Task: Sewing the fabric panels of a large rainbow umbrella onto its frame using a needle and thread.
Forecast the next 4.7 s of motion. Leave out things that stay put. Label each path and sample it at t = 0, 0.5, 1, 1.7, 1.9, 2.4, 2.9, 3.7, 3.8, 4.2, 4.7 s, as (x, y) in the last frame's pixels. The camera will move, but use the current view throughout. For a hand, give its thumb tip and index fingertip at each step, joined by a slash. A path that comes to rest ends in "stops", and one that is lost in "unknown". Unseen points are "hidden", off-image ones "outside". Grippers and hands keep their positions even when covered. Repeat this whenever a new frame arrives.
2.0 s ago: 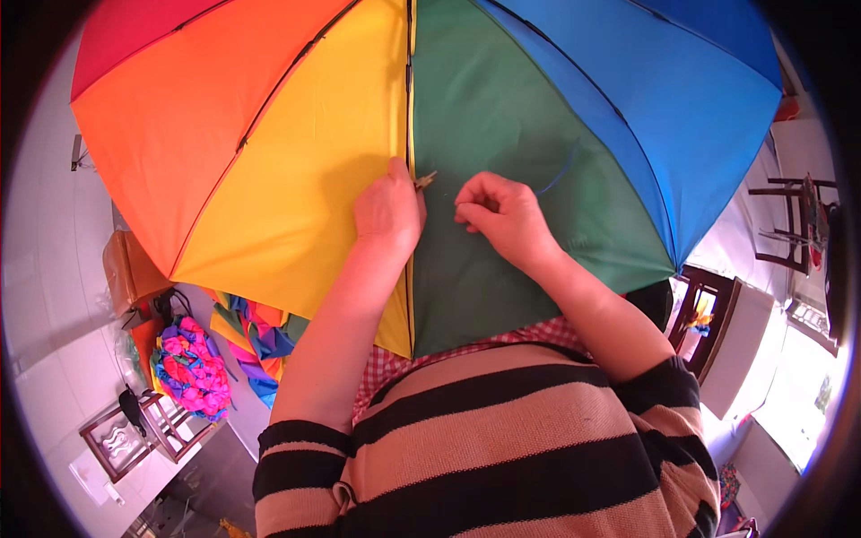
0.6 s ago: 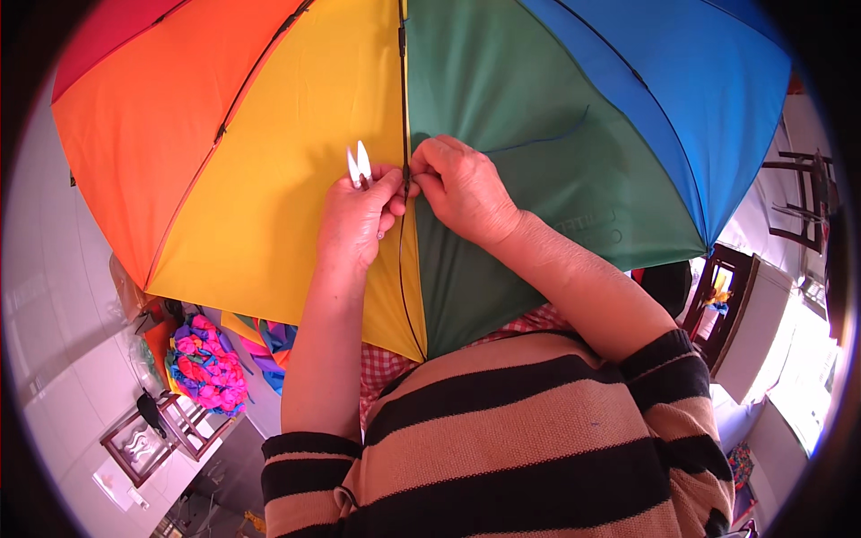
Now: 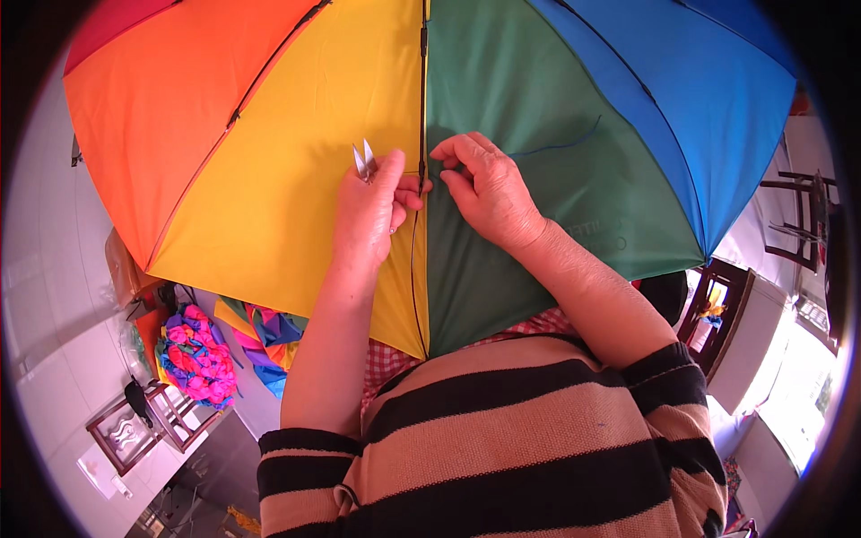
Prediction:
sewing needle with blue thread: (412, 172) (426, 165) (428, 167) (446, 138) (435, 167) (424, 171) (405, 174) (444, 148) (437, 170) (437, 166) (428, 165)
right hand: (454, 173)/(445, 155) (452, 171)/(446, 160) (444, 171)/(439, 162) (470, 144)/(473, 142) (458, 167)/(462, 165) (439, 172)/(444, 163) (452, 200)/(454, 157) (453, 182)/(456, 166) (467, 200)/(466, 187) (464, 179)/(460, 168) (448, 165)/(442, 163)

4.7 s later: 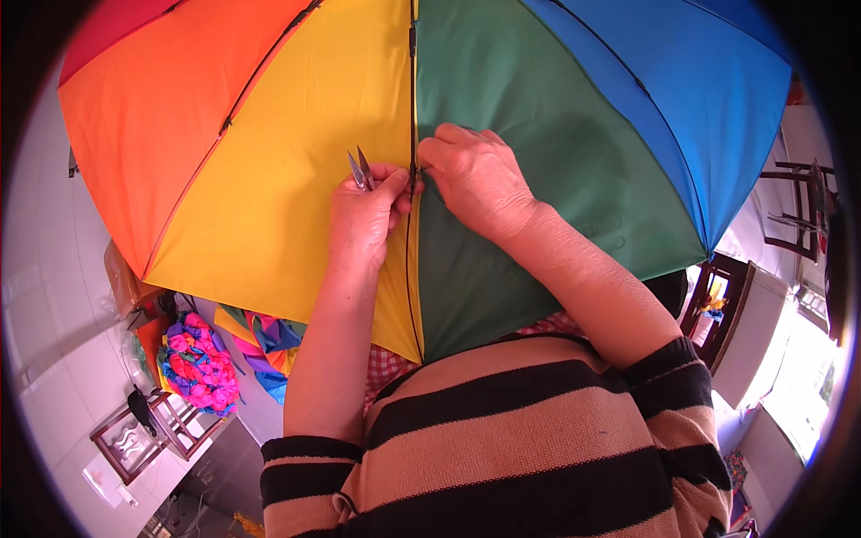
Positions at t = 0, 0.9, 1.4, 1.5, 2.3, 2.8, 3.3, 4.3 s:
large rainbow umbrella: (417, 128) (414, 126) (413, 124) (416, 123) (417, 130) (415, 132) (418, 132) (422, 53)
small metal thread snips: (363, 174) (411, 169) (402, 175) (385, 171) (410, 167) (423, 172) (411, 177) (391, 114)
sewing needle with blue thread: (421, 167) (605, 76) (567, 87) (560, 89) (521, 103) (596, 51) (603, 52) (524, 131)
left hand: (402, 170)/(405, 178) (417, 176)/(402, 153) (416, 169)/(411, 168) (409, 163)/(402, 166) (416, 167)/(408, 169) (425, 176)/(418, 167) (391, 191)/(398, 172) (418, 120)/(384, 100)
right hand: (441, 167)/(435, 165) (596, 90)/(587, 96) (562, 61)/(560, 64) (507, 120)/(511, 113) (503, 103)/(500, 110) (591, 55)/(586, 62) (597, 56)/(588, 62) (526, 141)/(530, 144)

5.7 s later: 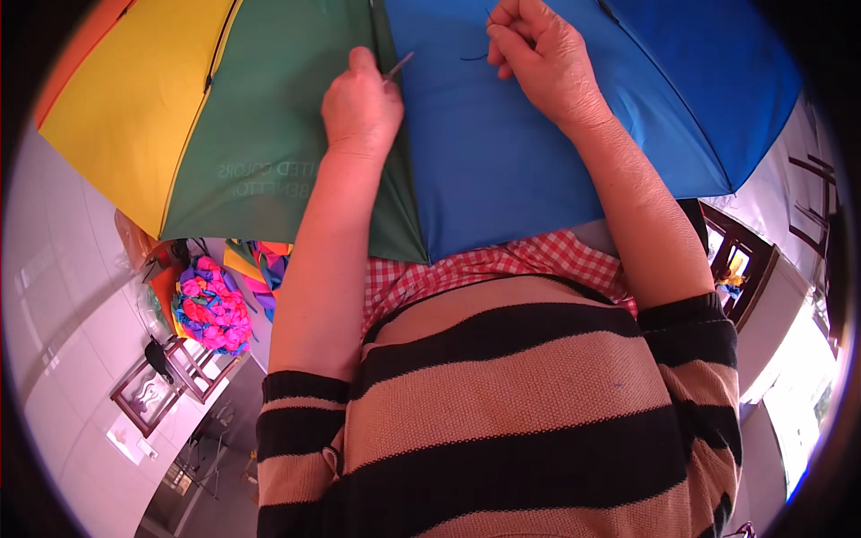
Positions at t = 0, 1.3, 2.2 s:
large rainbow umbrella: (404, 87) (398, 61) (400, 83)
small metal thread snips: (397, 69) (366, 196) (393, 222)
sewing needle with blue thread: (490, 17) (528, 62) (519, 64)
left hand: (381, 79)/(365, 68) (369, 210)/(351, 204) (405, 252)/(399, 240)
right hand: (493, 29)/(498, 29) (534, 69)/(538, 69) (528, 68)/(534, 64)

